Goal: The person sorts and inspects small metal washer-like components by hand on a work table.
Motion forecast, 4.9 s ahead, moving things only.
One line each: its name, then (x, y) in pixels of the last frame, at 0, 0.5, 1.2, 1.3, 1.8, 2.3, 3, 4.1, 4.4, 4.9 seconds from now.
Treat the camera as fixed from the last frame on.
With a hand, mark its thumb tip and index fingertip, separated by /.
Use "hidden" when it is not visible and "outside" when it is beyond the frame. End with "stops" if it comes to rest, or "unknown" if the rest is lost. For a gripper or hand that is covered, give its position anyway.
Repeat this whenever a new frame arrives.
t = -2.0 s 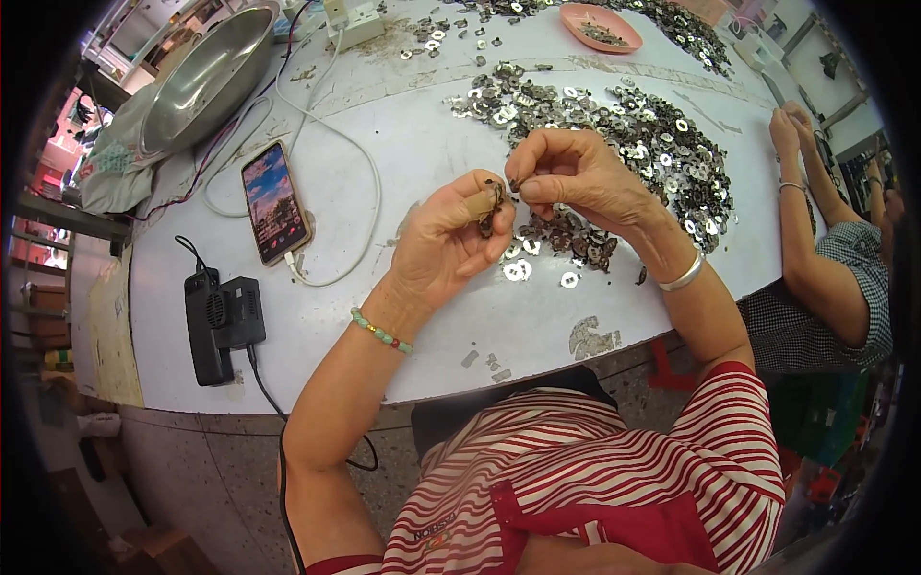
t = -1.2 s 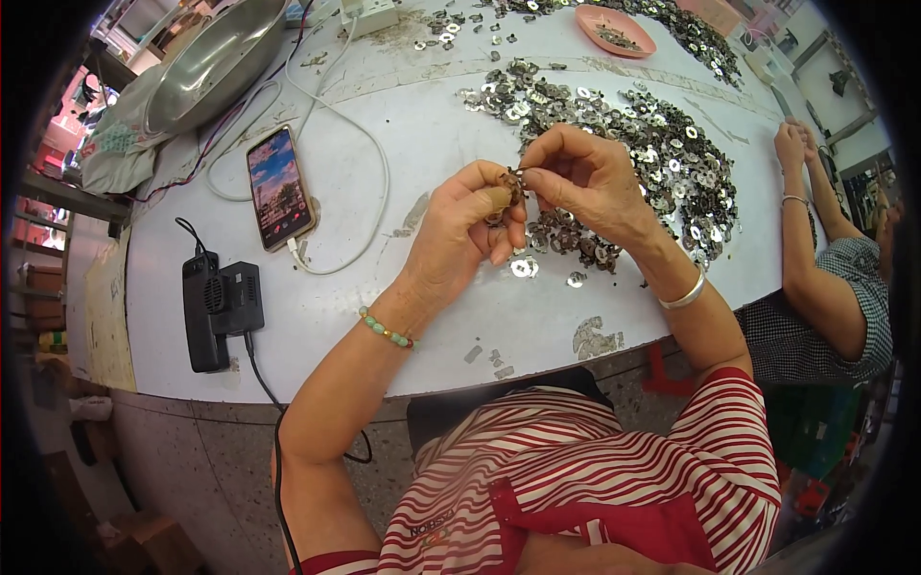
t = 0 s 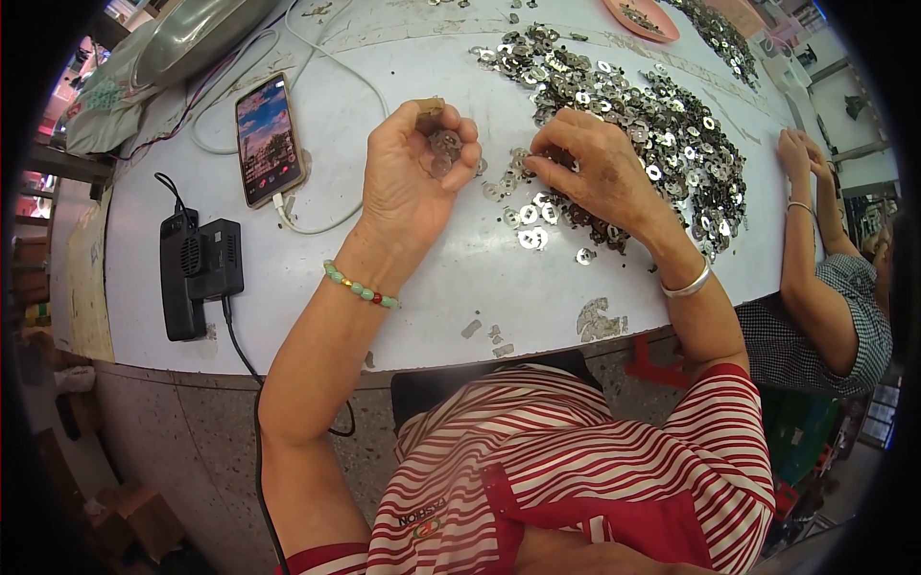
handful of metal washers: (443, 149) (448, 151) (480, 167) (490, 174) (464, 158) (466, 169) stops
small metal washer: hidden (525, 165) (553, 130) (550, 130) hidden hidden hidden hidden hidden hidden
left hand: (426, 100)/(445, 118) (436, 104)/(451, 121) (479, 122)/(505, 145) (489, 129)/(519, 155) (463, 114)/(497, 137) (467, 124)/(493, 145) (469, 127)/(494, 147) (464, 121)/(491, 139) stops
right hand: (538, 160)/(552, 154) (541, 161)/(546, 156) (559, 131)/(556, 139) (557, 133)/(555, 138) (554, 151)/(559, 136) (545, 163)/(553, 155) (551, 161)/(560, 155) (567, 180)/(562, 158) (561, 171)/(555, 157) (556, 183)/(550, 163)

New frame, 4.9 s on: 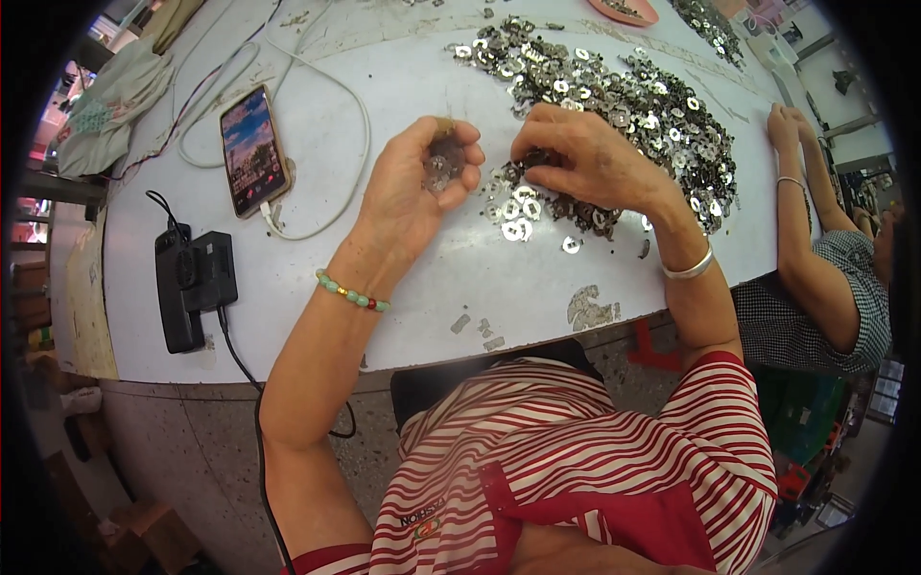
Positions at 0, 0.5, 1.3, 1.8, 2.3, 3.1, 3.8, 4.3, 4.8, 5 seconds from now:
handful of metal washers: (443, 164) (442, 170) (450, 168) (456, 171) (475, 178) (480, 169) (467, 165) (449, 162) (421, 148) (410, 143)
small bunch of metal washers: (537, 158) (550, 152) (545, 128) (536, 115) (529, 137) (495, 147) hidden hidden hidden hidden
left hand: (438, 116)/(468, 133) (438, 125)/(467, 141) (449, 123)/(478, 141) (464, 133)/(488, 149) (472, 136)/(509, 152) (473, 137)/(511, 153) (461, 130)/(488, 142) (451, 118)/(461, 143) (412, 102)/(436, 117) (399, 99)/(422, 112)
right hand: (537, 174)/(530, 155) (538, 165)/(538, 152) (543, 110)/(527, 113) (549, 101)/(526, 101) (536, 110)/(520, 116) (525, 136)/(508, 125) (531, 132)/(523, 123) (531, 143)/(527, 134) (514, 175)/(505, 158) (507, 177)/(504, 164)

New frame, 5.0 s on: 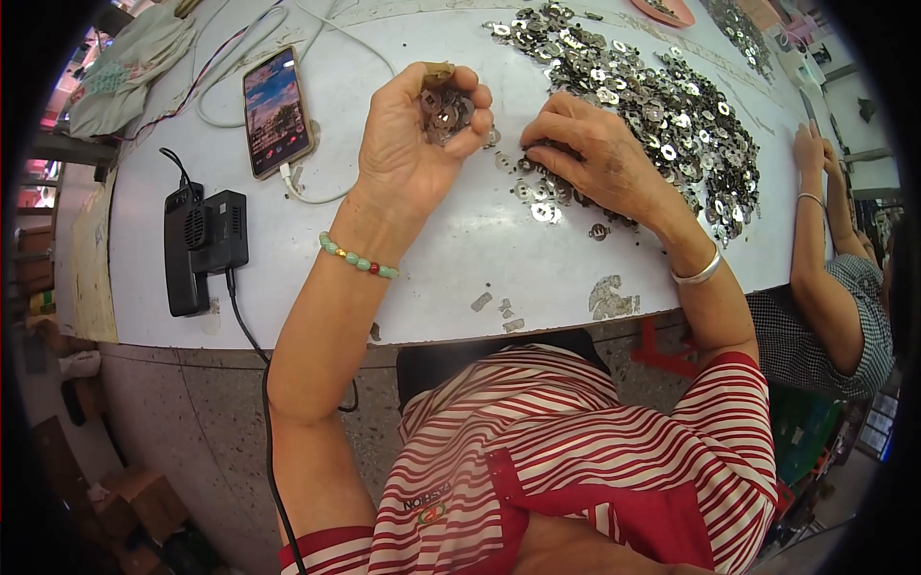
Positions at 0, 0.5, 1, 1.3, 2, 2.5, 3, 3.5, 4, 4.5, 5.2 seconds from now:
handful of metal washers: (446, 112) (437, 109) (455, 120) (477, 137) (511, 162) (465, 120) (439, 106) (460, 120) (472, 123) (474, 125) (508, 157)
small bunch of metal washers: hidden (544, 157) (562, 138) (575, 117) (577, 124) hidden hidden hidden hidden hidden hidden
small bunch of metal washers: hidden hidden hidden hidden hidden hidden hidden (558, 164) (571, 156) (573, 149) (573, 120)
left hand: (438, 66)/(462, 82) (433, 66)/(451, 75) (451, 77)/(473, 92) (478, 93)/(498, 111) (513, 118)/(550, 143) (463, 82)/(495, 96) (429, 69)/(465, 76) (448, 83)/(481, 91) (473, 65)/(484, 94) (446, 75)/(501, 92) (506, 111)/(539, 136)
right hand: (540, 157)/(538, 144) (548, 145)/(556, 140) (560, 124)/(565, 129) (574, 91)/(566, 102) (582, 88)/(568, 98) (570, 119)/(564, 109) (562, 159)/(563, 147) (562, 164)/(560, 153) (569, 168)/(564, 152) (573, 167)/(569, 150) (580, 115)/(569, 104)

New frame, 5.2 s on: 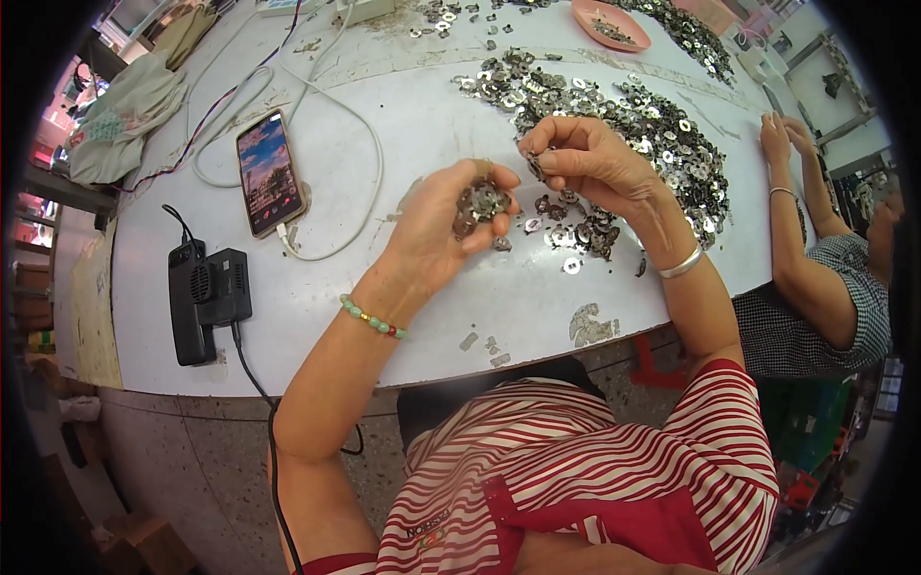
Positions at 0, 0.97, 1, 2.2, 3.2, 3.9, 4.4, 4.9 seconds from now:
handful of metal washers: (481, 206) (490, 216) (490, 216) (484, 205) (477, 199) (406, 160) (399, 162) (410, 167)
small bunch of metal washers: (537, 164) (515, 175) (515, 175) (493, 181) (513, 163) hidden hidden hidden
left hand: (476, 163)/(507, 182) (491, 167)/(512, 198) (491, 167)/(512, 198) (476, 163)/(507, 185) (466, 160)/(499, 174) (392, 119)/(420, 126) (382, 121)/(408, 123) (394, 127)/(419, 130)
right hand: (542, 159)/(532, 149) (523, 166)/(520, 161) (523, 167)/(519, 161) (514, 181)/(516, 166) (527, 149)/(507, 156) (511, 182)/(498, 163) (530, 184)/(520, 175) (518, 209)/(513, 187)

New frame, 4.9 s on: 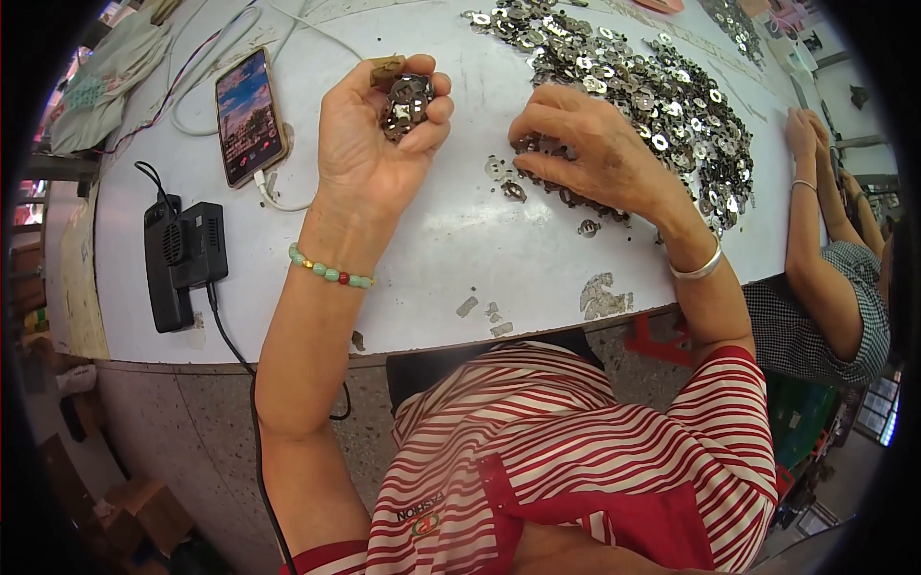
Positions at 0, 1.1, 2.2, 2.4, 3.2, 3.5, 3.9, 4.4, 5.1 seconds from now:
handful of metal washers: (407, 105) (470, 143) (489, 146) (454, 127) (484, 133) (494, 134) (530, 166) (523, 162) (516, 150)
small bunch of metal washers: (535, 147) (555, 87) hidden hidden hidden hidden hidden hidden hidden
left hand: (390, 59)/(420, 64) (472, 94)/(500, 111) (483, 96)/(518, 117) (456, 79)/(482, 98) (472, 93)/(502, 106) (483, 93)/(510, 111) (533, 117)/(558, 152) (533, 110)/(550, 142) (535, 105)/(537, 125)
right hand: (530, 161)/(527, 135) (580, 69)/(570, 85) (540, 111)/(536, 115) (550, 130)/(552, 121) (552, 146)/(560, 142) (564, 109)/(575, 111) (569, 93)/(576, 98) (564, 98)/(571, 99) (565, 90)/(561, 104)

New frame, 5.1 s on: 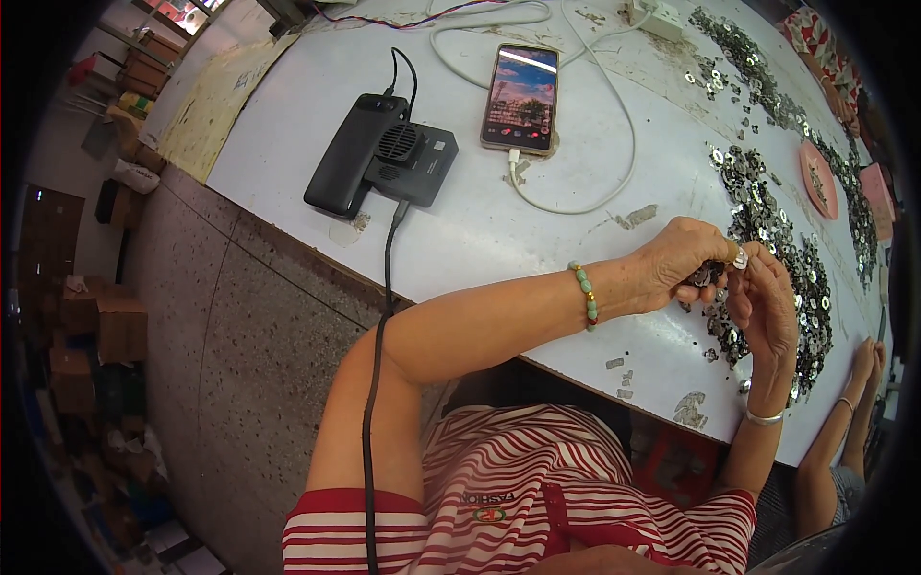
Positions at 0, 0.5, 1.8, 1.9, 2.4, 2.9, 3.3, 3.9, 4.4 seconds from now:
handful of metal washers: (705, 273) (703, 271) (689, 268) (686, 261) (690, 264) (685, 250) (673, 227) (670, 211) (653, 139)
left hand: (735, 253)/(726, 265) (732, 246)/(728, 261) (722, 238)/(720, 250) (718, 231)/(718, 250) (717, 229)/(721, 255) (700, 213)/(711, 241) (685, 187)/(697, 211) (682, 177)/(693, 196) (658, 113)/(673, 119)
right hand: (753, 252)/(742, 259) (747, 253)/(742, 265) (741, 257)/(733, 266) (741, 254)/(729, 262) (749, 262)/(735, 265) (741, 272)/(741, 268) (718, 327)/(724, 304) (720, 340)/(721, 336) (704, 294)/(707, 294)

